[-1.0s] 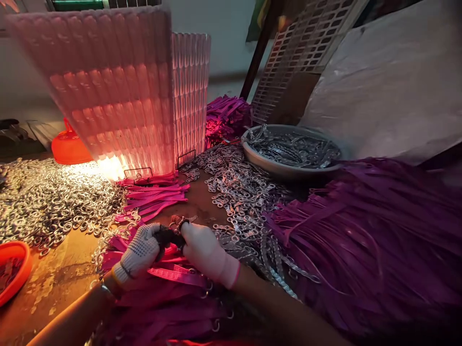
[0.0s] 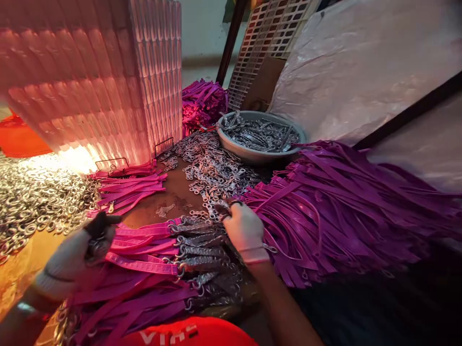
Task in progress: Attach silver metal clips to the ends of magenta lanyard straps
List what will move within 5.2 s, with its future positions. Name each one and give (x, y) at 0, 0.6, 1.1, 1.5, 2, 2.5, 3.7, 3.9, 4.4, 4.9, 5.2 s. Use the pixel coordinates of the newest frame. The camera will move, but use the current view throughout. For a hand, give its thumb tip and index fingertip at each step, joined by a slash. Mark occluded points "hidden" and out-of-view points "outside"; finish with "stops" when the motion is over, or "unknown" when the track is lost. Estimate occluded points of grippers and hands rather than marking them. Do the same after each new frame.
magenta lanyard strap: hidden hidden hidden hidden hidden (155, 183) (131, 230) (132, 233) (137, 239) (138, 237) hidden
handful of silver clips: (96, 250) (135, 264) hidden hidden hidden hidden hidden hidden hidden (71, 256) (117, 239)
silver metal clip: hidden (191, 224) (153, 234) (154, 231) (162, 215) (163, 224) (156, 230) (156, 234) (154, 249) (192, 222) hidden
left hand: (110, 217)/(120, 220) (143, 237)/(154, 235) unknown
right hand: (222, 215)/(224, 212) (199, 228)/(187, 216) (160, 241)/(148, 238) (173, 237)/(168, 240) (172, 224)/(168, 229) (178, 238)/(168, 231) (172, 238)/(164, 237) (174, 242)/(161, 237) (164, 252)/(166, 251) (203, 229)/(200, 220) (251, 235)/(251, 235)

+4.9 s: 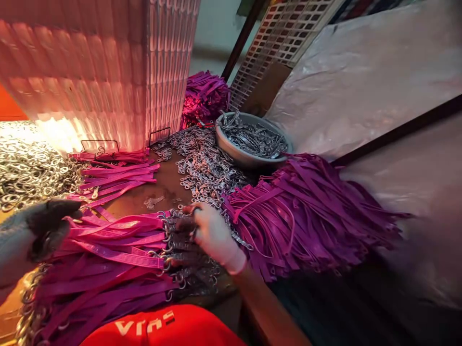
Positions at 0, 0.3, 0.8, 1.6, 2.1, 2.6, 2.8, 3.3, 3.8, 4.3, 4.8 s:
magenta lanyard strap: hidden hidden hidden hidden hidden (142, 173) (141, 181) (123, 234) (116, 222) (124, 229) (117, 224)
handful of silver clips: (42, 245) (100, 228) (121, 250) hidden hidden hidden hidden hidden hidden hidden hidden
silver metal clip: hidden (230, 248) (228, 236) (152, 223) (156, 210) (147, 219) (151, 206) (138, 213) (139, 219) (141, 233) (167, 219)
left hand: (59, 221)/(70, 206) (101, 204)/(120, 205) (133, 222)/(142, 216) (130, 234)/(134, 242) (135, 211)/(141, 217) (147, 178)/(143, 175) (140, 177)/(140, 180) (129, 217)/(125, 229) (129, 237)/(131, 241) (129, 243)/(130, 250) unknown
right hand: (191, 223)/(188, 214) (232, 231)/(231, 231) (233, 241)/(229, 245) (150, 235)/(136, 221) (157, 221)/(158, 227) (155, 225)/(150, 229) (160, 213)/(151, 213) (150, 223)/(145, 226) (149, 231)/(144, 230) (146, 241)/(146, 235) (164, 235)/(166, 231)

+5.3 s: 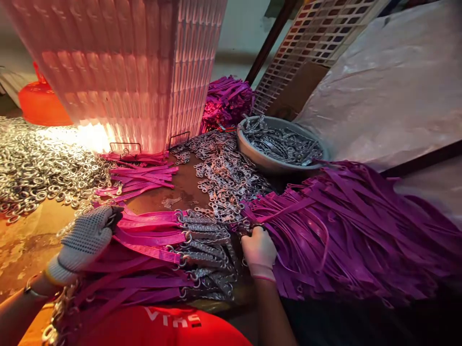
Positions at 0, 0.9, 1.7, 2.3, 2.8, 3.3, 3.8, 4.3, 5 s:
magenta lanyard strap: hidden hidden hidden (158, 183) (151, 185) (152, 236) (145, 232) (144, 238) (150, 230)
silver metal clip: (245, 231) (135, 234) (147, 232) (177, 213) (177, 202) (164, 224) (160, 256) (160, 271) (193, 226)
left hand: (111, 224)/(123, 211) (141, 242)/(151, 233) (146, 238)/(145, 244) (170, 197)/(169, 196) (169, 184)/(170, 194) (159, 224)/(154, 235) (154, 245)/(154, 255) (150, 261)/(152, 267) (147, 225)/(159, 234)
right hand: (249, 234)/(248, 233) (154, 227)/(149, 217) (169, 234)/(165, 236) (190, 225)/(183, 227) (191, 218)/(182, 218) (177, 232)/(171, 233) (177, 248)/(169, 246) (170, 260)/(169, 257) (235, 242)/(226, 236)

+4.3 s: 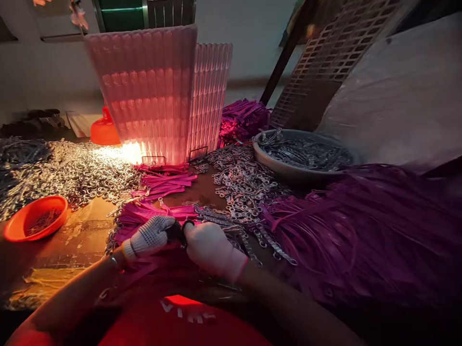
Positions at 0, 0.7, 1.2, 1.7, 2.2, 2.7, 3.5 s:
silver metal clip: hidden (250, 232) (180, 211) (176, 212) (171, 213) (194, 205) (194, 200)
silver metal clip: (182, 231) (208, 207) hidden hidden hidden hidden hidden
left hand: (174, 232)/(175, 239) (173, 205)/(181, 213) (183, 230)/(193, 211) (171, 208)/(173, 216) (170, 220)/(167, 222) (189, 203)/(189, 210) (178, 189)/(177, 190)
right hand: (190, 237)/(189, 236) (254, 241)/(245, 236) (184, 223)/(169, 213) (177, 209)/(174, 204) (183, 219)/(174, 211) (205, 215)/(201, 217) (204, 210)/(198, 210)

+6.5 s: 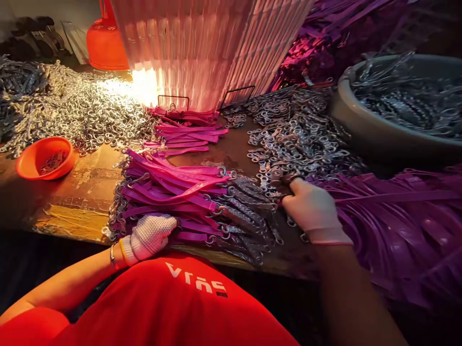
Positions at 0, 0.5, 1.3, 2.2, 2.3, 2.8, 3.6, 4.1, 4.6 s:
magenta lanyard strap: hidden hidden hidden hidden (183, 141) (187, 169) (184, 159) (187, 151) (200, 156)
handful of silver clips: hidden (181, 222) hidden hidden hidden hidden hidden hidden (169, 167)
silver metal clip: hidden (229, 201) (214, 196) (228, 160) (231, 157) (208, 154) (203, 162) (221, 154) (250, 162)
left hand: (163, 233)/(176, 226) (191, 218)/(184, 227) (200, 203)/(202, 207) unknown

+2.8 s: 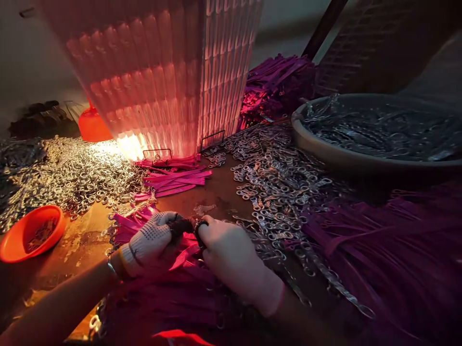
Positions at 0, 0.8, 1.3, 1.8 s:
magenta lanyard strap: (177, 240) (173, 226) (174, 219) (188, 224)
silver metal clip: (193, 225) (191, 232) (208, 220) (238, 228)
left hand: (187, 223)/(180, 236) (188, 238)/(190, 247) (148, 215)/(154, 216) (167, 208)/(185, 221)
right hand: (209, 237)/(203, 239) (213, 244)/(205, 241) (216, 237)/(215, 235) (318, 258)/(314, 261)

